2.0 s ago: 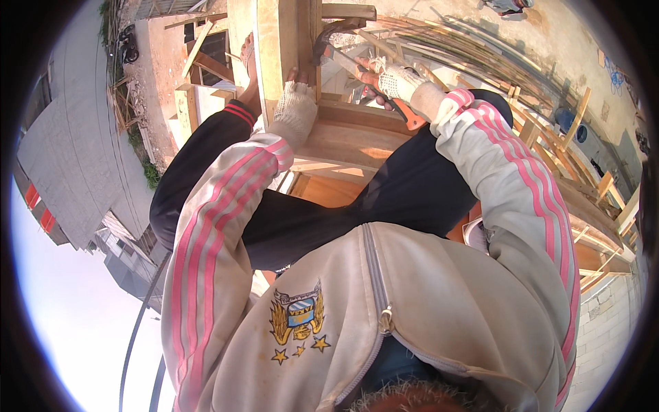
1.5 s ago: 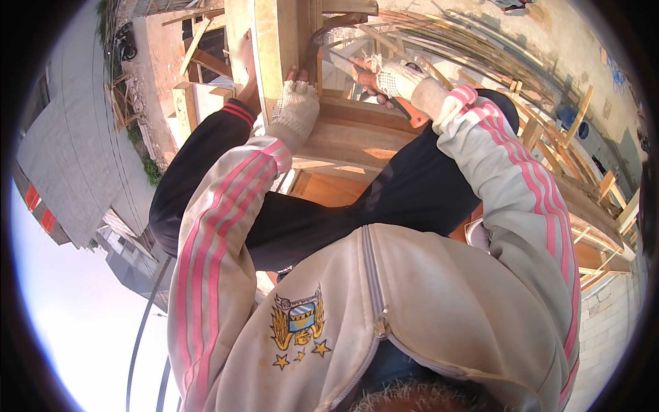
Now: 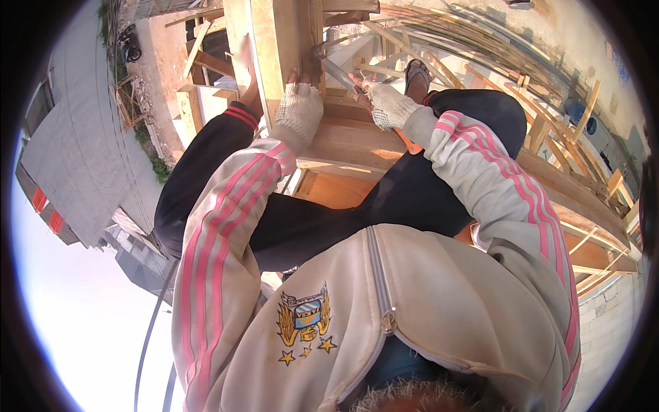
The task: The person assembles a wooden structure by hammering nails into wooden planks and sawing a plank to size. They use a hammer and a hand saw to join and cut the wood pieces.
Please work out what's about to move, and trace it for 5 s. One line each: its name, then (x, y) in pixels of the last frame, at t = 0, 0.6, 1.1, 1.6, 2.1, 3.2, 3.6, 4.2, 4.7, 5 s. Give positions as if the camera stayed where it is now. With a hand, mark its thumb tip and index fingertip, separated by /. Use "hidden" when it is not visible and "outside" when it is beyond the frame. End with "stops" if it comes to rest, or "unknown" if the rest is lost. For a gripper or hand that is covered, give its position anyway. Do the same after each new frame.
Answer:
claw hammer with orange and black handle: (366, 100) (376, 73) (376, 80) (371, 87) (374, 95) (408, 26) (372, 101) (387, 132) (375, 137) (410, 140)
left hand: (312, 110)/(311, 97) (312, 111)/(308, 102) (307, 114)/(303, 105) (302, 122)/(251, 95) (302, 109)/(249, 85) (304, 110)/(264, 105) (297, 98)/(256, 94) (283, 69)/(272, 81) (280, 66)/(257, 59) (316, 67)/(298, 50)
right hand: (362, 70)/(363, 62) (367, 63)/(365, 47) (365, 69)/(360, 52) (359, 74)/(358, 64) (361, 79)/(359, 77) (388, 21)/(376, 22) (364, 89)/(361, 95) (377, 119)/(369, 127) (363, 125)/(364, 130) (412, 157)/(400, 124)

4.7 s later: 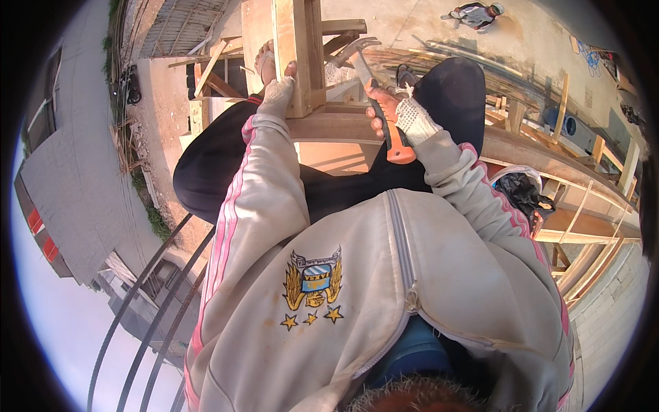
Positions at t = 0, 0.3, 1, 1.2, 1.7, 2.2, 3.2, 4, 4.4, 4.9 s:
claw hammer with orange and black handle: (376, 100) (404, 83) (297, 91) (294, 94) (287, 94) (301, 94) (390, 105) (389, 62) (360, 68) (357, 61)
metal nail: hidden hidden hidden (507, 167) hidden hidden (452, 108) hidden hidden hidden
left hand: (294, 64)/(273, 63) (331, 42)/(315, 37) (297, 49)/(299, 51) (292, 62)/(293, 65) (281, 66)/(283, 67) (280, 65)/(282, 64) (404, 75)/(413, 90) (322, 58)/(319, 50) (317, 65)/(306, 60) (296, 75)/(287, 74)
right hand: (366, 88)/(367, 97) (408, 89)/(395, 77) (485, 193)/(485, 189) (496, 171)/(496, 167) (494, 165)/(493, 163) (493, 153)/(498, 152) (477, 99)/(471, 93) (377, 57)/(379, 48) (346, 69)/(348, 74) (354, 62)/(350, 59)

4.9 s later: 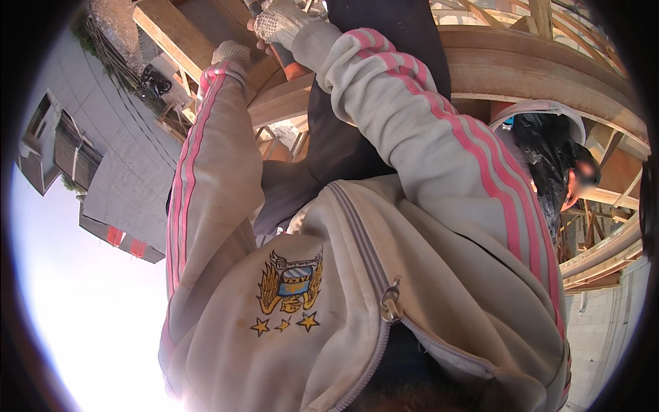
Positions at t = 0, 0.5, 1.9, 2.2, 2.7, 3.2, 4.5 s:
claw hammer with orange and black handle: (266, 26) (268, 37) (296, 18) (297, 20) (300, 15) (298, 12) (266, 31)
left hand: (243, 54)/(238, 56) (245, 54)/(240, 57) (259, 55)/(264, 47) (257, 59)/(261, 52) (258, 52)/(256, 43) (259, 47)/(259, 45) (260, 56)/(261, 52)
right hand: (258, 34)/(262, 26) (252, 46)/(257, 51) (283, 13)/(287, 18) (283, 24)/(287, 17) (289, 18)/(295, 12) (286, 19)/(294, 6) (256, 41)/(262, 19)

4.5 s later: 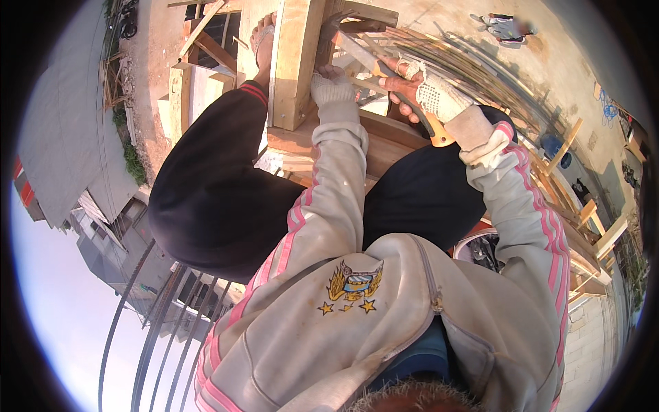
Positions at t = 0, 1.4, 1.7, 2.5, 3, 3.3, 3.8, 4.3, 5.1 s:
claw hammer with orange and black handle: (387, 78) (494, 24) (394, 79) (503, 33) (516, 35) (395, 84) (387, 98) (382, 107) (471, 37)
left hand: (311, 71)/(317, 68) (306, 107)/(275, 101) (305, 107)/(274, 103) (304, 108)/(275, 103) (304, 108)/(275, 104) (303, 107)/(274, 104) (302, 111)/(274, 107) (305, 108)/(277, 106) (307, 107)/(278, 102)
right hand: (382, 82)/(384, 61) (434, 4)/(429, 3) (391, 78)/(387, 65) (432, 20)/(427, 25) (438, 12)/(430, 21) (383, 85)/(389, 85) (388, 96)/(399, 100) (381, 101)/(387, 111) (455, 18)/(448, 25)

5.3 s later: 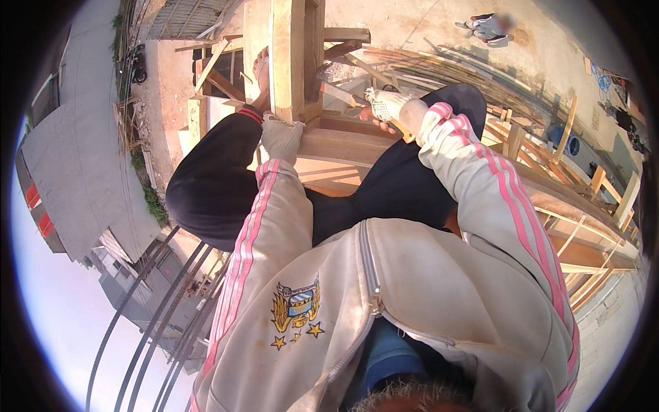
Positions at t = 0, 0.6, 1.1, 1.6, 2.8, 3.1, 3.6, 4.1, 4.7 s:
claw hammer with orange and black handle: (364, 106) (519, 126) (507, 141) (482, 156) hidden hidden hidden hidden hidden
short curved wooden plank: hidden hidden hidden (551, 227) (551, 227) (551, 227) (556, 226) (545, 296) (315, 305)
left hand: (301, 120)/(278, 119) (301, 101)/(273, 100) (315, 83)/(301, 66) (268, 114)/(266, 99) (232, 105)/(236, 83) (202, 119)/(203, 88) (193, 105)/(195, 82) (226, 97)/(232, 67) (352, 107)/(379, 64)
right hand: (359, 109)/(365, 111) (497, 132)/(504, 130) (493, 137)/(499, 145) (476, 154)/(485, 157) (504, 226)/(504, 227) (536, 203)/(536, 206) (541, 200)/(543, 204) (536, 306)/(537, 286) (491, 207)/(448, 166)

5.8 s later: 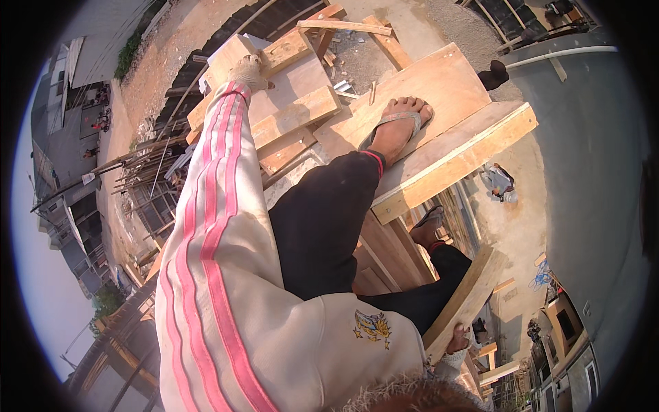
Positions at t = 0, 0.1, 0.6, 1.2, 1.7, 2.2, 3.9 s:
short curved wooden plank: (465, 302) (466, 299) (475, 305) (547, 305) (531, 260) (535, 252) (468, 157)
plywood panel with timber battens: (280, 95) (284, 96) (291, 70) (439, 108) (411, 92) (425, 101) (426, 78)
left hand: (265, 85)/(258, 63) (265, 87)/(260, 66) (273, 45)/(268, 30) (505, 95)/(523, 76) (480, 94)/(498, 73) (520, 123)/(534, 98) (537, 112)/(539, 93)
right hand: (461, 325)/(461, 315) (461, 324)/(462, 315) (461, 319)/(462, 308) (501, 262)/(514, 239) (495, 232)/(495, 221) (503, 233)/(503, 224) outside

